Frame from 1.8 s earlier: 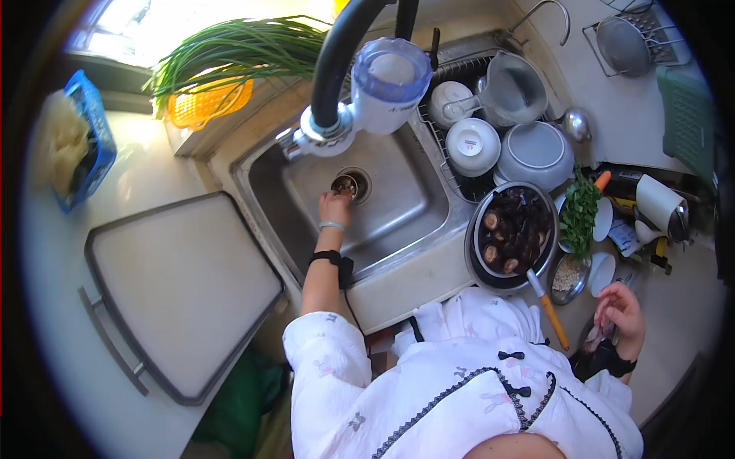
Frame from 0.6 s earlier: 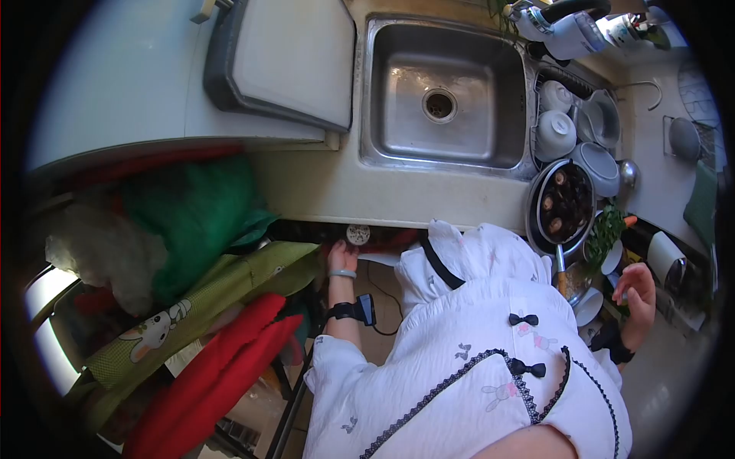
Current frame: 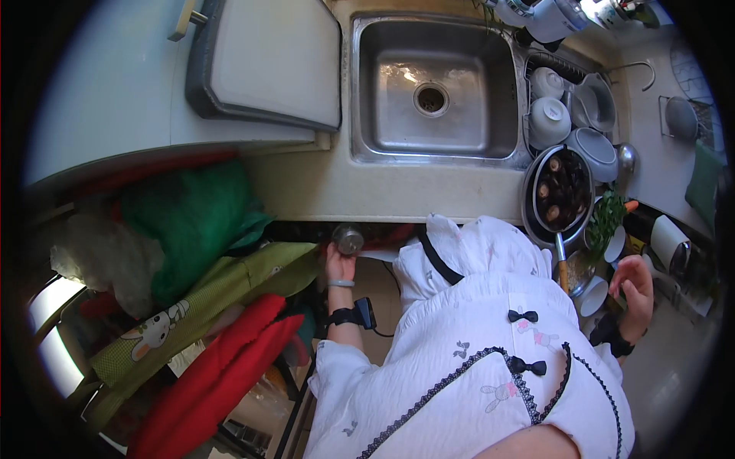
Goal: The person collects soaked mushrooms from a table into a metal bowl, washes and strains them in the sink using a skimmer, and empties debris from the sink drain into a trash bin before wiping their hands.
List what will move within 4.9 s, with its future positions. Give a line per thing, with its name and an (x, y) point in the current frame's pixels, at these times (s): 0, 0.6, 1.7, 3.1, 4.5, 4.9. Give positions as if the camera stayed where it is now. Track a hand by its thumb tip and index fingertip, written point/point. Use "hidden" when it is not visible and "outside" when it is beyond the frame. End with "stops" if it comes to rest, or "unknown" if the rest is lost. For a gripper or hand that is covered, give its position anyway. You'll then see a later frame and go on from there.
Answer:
small metal drain strainer: (348, 240) (350, 239) (437, 100) hidden (432, 100) (432, 100)
left hand: (337, 245)/(336, 237) (336, 246)/(338, 239) (436, 111)/(434, 110) (565, 61)/(553, 28) (460, 20)/(470, 24) (470, 85)/(461, 57)
right hand: (626, 283)/(622, 264) (626, 284)/(621, 266) (631, 305)/(628, 292) (630, 333)/(629, 323) (639, 339)/(637, 326) (639, 341)/(635, 331)

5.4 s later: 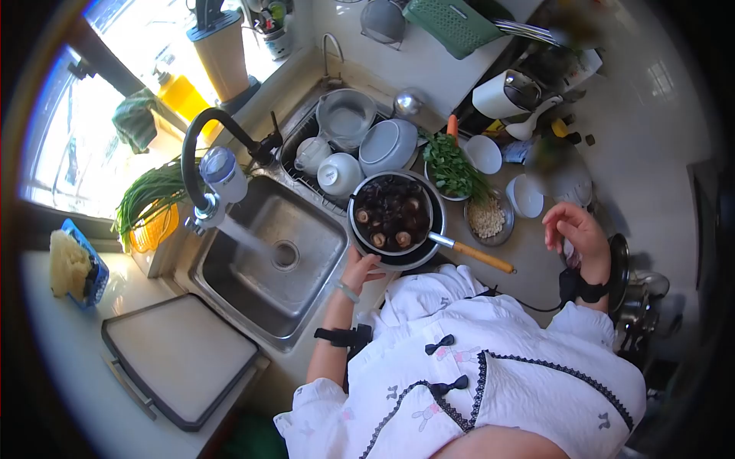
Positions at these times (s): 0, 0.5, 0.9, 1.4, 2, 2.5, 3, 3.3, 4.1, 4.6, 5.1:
large metal bowl: (397, 223) (387, 232) (334, 279) (313, 350) (304, 370) stops
wooden-handled skimmer with mushrooms: (392, 215) (380, 224) (323, 276) (306, 355) (298, 376) stops
left hand: (375, 260)/(365, 240) (372, 272)/(360, 249) (344, 318)/(327, 306) (350, 373)/(328, 372) (344, 383)/(328, 385) (344, 386)/(337, 381) (362, 416)/(356, 421) (352, 422)/(342, 429) outside outside outside
right hand: (561, 222)/(549, 223) (529, 212)/(514, 212) (392, 210)/(386, 215) (242, 222)/(240, 232) (217, 224)/(226, 223) (280, 141)/(280, 129) (264, 135)/(264, 120) (286, 207)/(274, 203) (336, 213)/(323, 193) outside outside

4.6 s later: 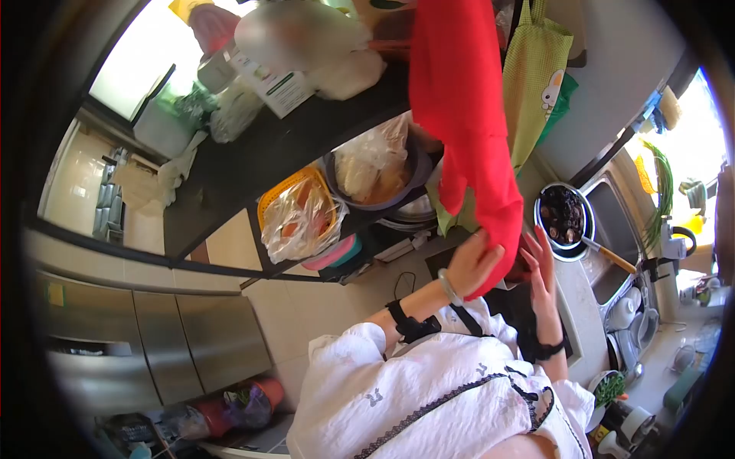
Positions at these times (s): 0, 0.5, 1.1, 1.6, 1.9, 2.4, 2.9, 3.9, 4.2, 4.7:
red towel: (465, 126) (461, 178) (416, 213) (416, 274) (411, 247) (444, 169) stops
left hand: (497, 245)/(501, 237) (472, 316)/(475, 321) (337, 352)/(336, 343) (296, 344)/(325, 340) (321, 357)/(335, 332) (259, 321)/(262, 316) (252, 315)/(254, 310) (261, 304)/(263, 304) (263, 299)/(265, 299) (268, 304)/(270, 303)
right hand: (537, 266)/(542, 231) (483, 306)/(473, 285) (366, 342)/(389, 336) (318, 366)/(309, 344) (369, 359)/(380, 350) (391, 380)/(398, 378) (383, 369)/(389, 368) (342, 278)/(354, 284) (342, 272)/(355, 278) (349, 289)/(363, 286)

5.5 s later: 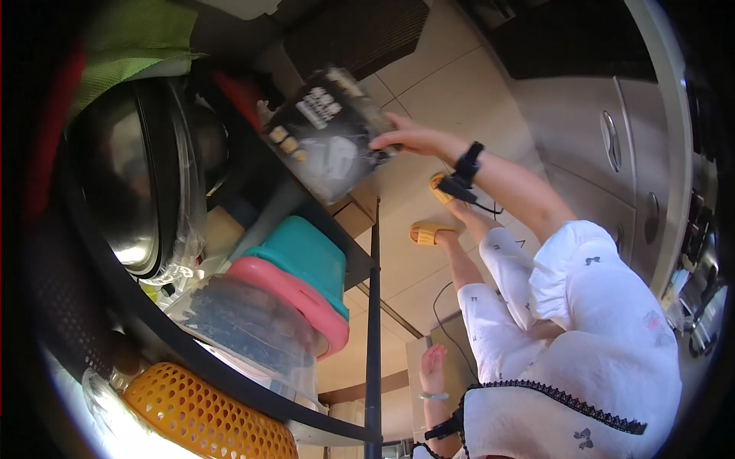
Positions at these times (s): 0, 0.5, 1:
black printed package: (328, 135) (272, 162) (268, 175)
right hand: (373, 146)/(372, 121) (296, 170)/(300, 151) (297, 203)/(305, 178)

